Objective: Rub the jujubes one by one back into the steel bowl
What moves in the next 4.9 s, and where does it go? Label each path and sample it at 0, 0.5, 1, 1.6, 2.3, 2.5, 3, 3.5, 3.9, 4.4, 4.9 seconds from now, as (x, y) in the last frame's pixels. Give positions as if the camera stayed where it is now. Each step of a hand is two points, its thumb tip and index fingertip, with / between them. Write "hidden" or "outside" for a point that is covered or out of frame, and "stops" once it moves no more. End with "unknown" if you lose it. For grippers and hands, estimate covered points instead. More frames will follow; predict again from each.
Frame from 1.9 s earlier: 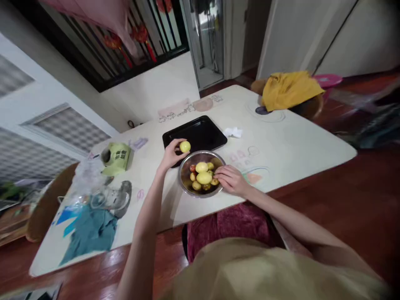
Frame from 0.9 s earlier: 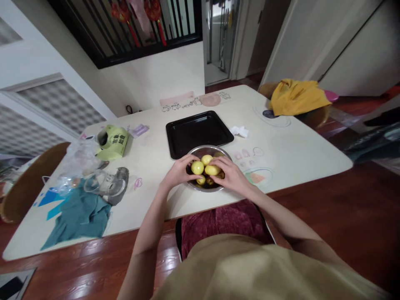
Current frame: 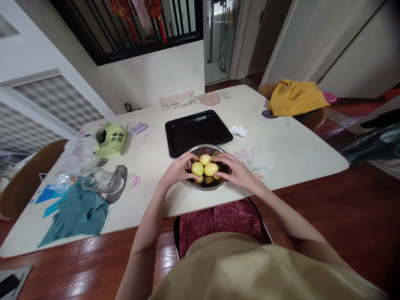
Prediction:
steel bowl: (206, 167) (206, 167) (206, 167) (206, 167) (206, 167) (207, 160) (198, 130) (194, 131) (192, 130) (191, 128) (196, 125)
large yellow fruit: (198, 168) (197, 169) (197, 169) (197, 169) (196, 169) (197, 162) (186, 133) (184, 140) (184, 140) (182, 141) (177, 144)
large yellow fruit: (211, 169) (211, 170) (211, 170) (211, 170) (211, 170) (211, 161) (200, 132) (193, 140) (192, 141) (191, 142) (186, 147)
large yellow fruit: (204, 159) (204, 159) (204, 159) (204, 159) (204, 160) (205, 152) (196, 126) (188, 130) (188, 130) (187, 131) (183, 135)
left hand: (203, 180)/(199, 162) (196, 163)/(194, 157) (182, 150)/(184, 148) (183, 152)/(188, 152) (183, 152)/(187, 150) (179, 151)/(182, 145) (186, 152)/(182, 141) (189, 154)/(184, 141) (190, 155)/(185, 141) (193, 156)/(190, 143) (193, 157)/(191, 145)
right hand: (213, 175)/(210, 161) (227, 161)/(222, 161) (229, 159)/(222, 159) (230, 159)/(222, 159) (223, 169)/(223, 171) (224, 160)/(225, 161) (212, 130)/(209, 130) (205, 123)/(204, 123) (203, 120)/(201, 119) (200, 119)/(197, 114) (203, 116)/(198, 111)

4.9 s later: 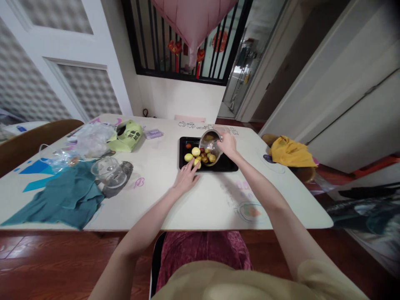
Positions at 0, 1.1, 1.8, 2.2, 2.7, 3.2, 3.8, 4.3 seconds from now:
steel bowl: (211, 148) (230, 163) (216, 188) stops
yellow-green jujube: hidden hidden (213, 159) (213, 159) (217, 156) (212, 181) (210, 182) (214, 182)
left hand: (199, 175)/(200, 163) (199, 170)/(198, 160) (200, 177)/(209, 173) (202, 184)/(210, 181) (202, 179)/(210, 180) (202, 181)/(211, 186) stops
right hand: (219, 142)/(216, 136) (245, 158)/(239, 153) (222, 164)/(220, 163) (214, 163)/(209, 157) (218, 159)/(214, 154) (217, 183)/(209, 184) (213, 186)/(207, 183) (214, 186)/(208, 182)

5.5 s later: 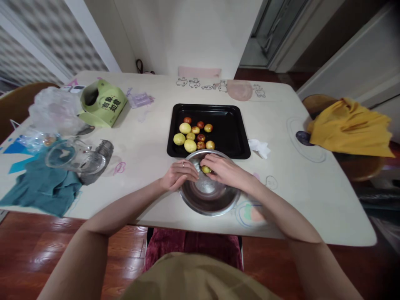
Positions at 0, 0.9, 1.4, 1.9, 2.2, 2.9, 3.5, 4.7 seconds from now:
yellow jujube: (210, 145) (210, 145) (215, 146) (221, 147) (225, 143) (219, 174) stops
right hand: (207, 174)/(201, 170) (222, 142)/(211, 136) (217, 150)/(210, 145) (220, 150)/(213, 146) (224, 147)/(217, 141) (221, 180)/(217, 179) (219, 177)/(217, 181) (218, 160)/(212, 160)

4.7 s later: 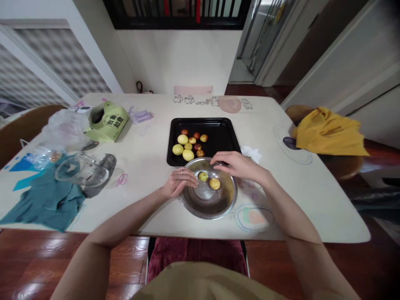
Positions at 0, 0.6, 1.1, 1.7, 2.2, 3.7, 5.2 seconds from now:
red jujube: (184, 132) (184, 132) (189, 136) (197, 142) (192, 181) (198, 189) (198, 189)
mottled yellow-brown jujube: (204, 137) (204, 137) (204, 137) (204, 137) (204, 137) (204, 137) (207, 179)
left hand: (186, 183)/(198, 189) (180, 146)/(184, 137) (191, 130)/(188, 127) (201, 149)/(202, 140) (194, 185)/(201, 177) (196, 178)/(196, 174) (207, 186)/(211, 178)
right hand: (214, 167)/(209, 167) (234, 198)/(228, 190) (236, 200)/(229, 192) stops

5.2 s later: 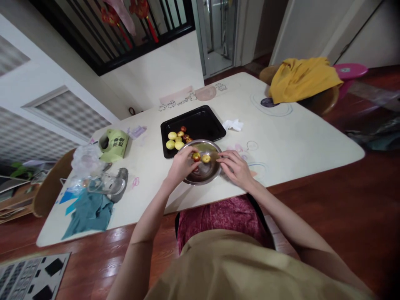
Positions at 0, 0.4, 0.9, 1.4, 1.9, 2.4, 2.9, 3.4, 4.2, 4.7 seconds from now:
mottled yellow-brown jujube: (196, 156) (204, 167) stops
mottled yellow-brown jujube: (188, 141) (188, 141) (188, 141) (188, 141) (188, 141) (188, 141) (188, 140) (195, 141) (196, 148) (200, 161)
left hand: (199, 162)/(198, 154) (204, 173)/(208, 166) (204, 174)/(210, 168) (204, 173)/(206, 167) (191, 157)/(193, 158) (185, 160)/(191, 161) (184, 163)/(192, 164) stops
right hand: (221, 163)/(215, 162) (221, 164)/(214, 162) (221, 164)/(214, 162) (221, 163)/(215, 162) (223, 159)/(216, 159) (196, 135)/(192, 136) (199, 138)/(187, 144) (197, 143)/(190, 145) (199, 151)/(193, 153) (206, 162)/(196, 168)

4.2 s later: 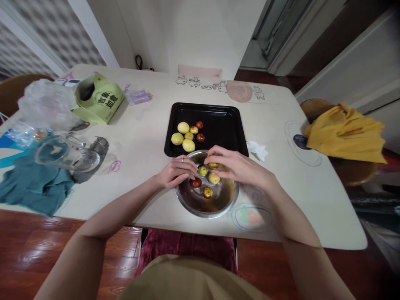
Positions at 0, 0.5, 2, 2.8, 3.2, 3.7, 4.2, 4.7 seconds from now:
mottled yellow-brown jujube: (212, 165) (207, 181) stops
dark red jujube: (201, 137) (201, 137) (201, 137) (200, 139) (205, 143) (212, 168) (208, 172) (208, 171)
right hand: (213, 170)/(205, 167) (214, 185)/(200, 187) (208, 181)/(200, 184) (206, 142)/(194, 136) (205, 146)/(198, 141) (213, 174)/(204, 168) (212, 173)/(205, 175) (213, 166)/(206, 166)

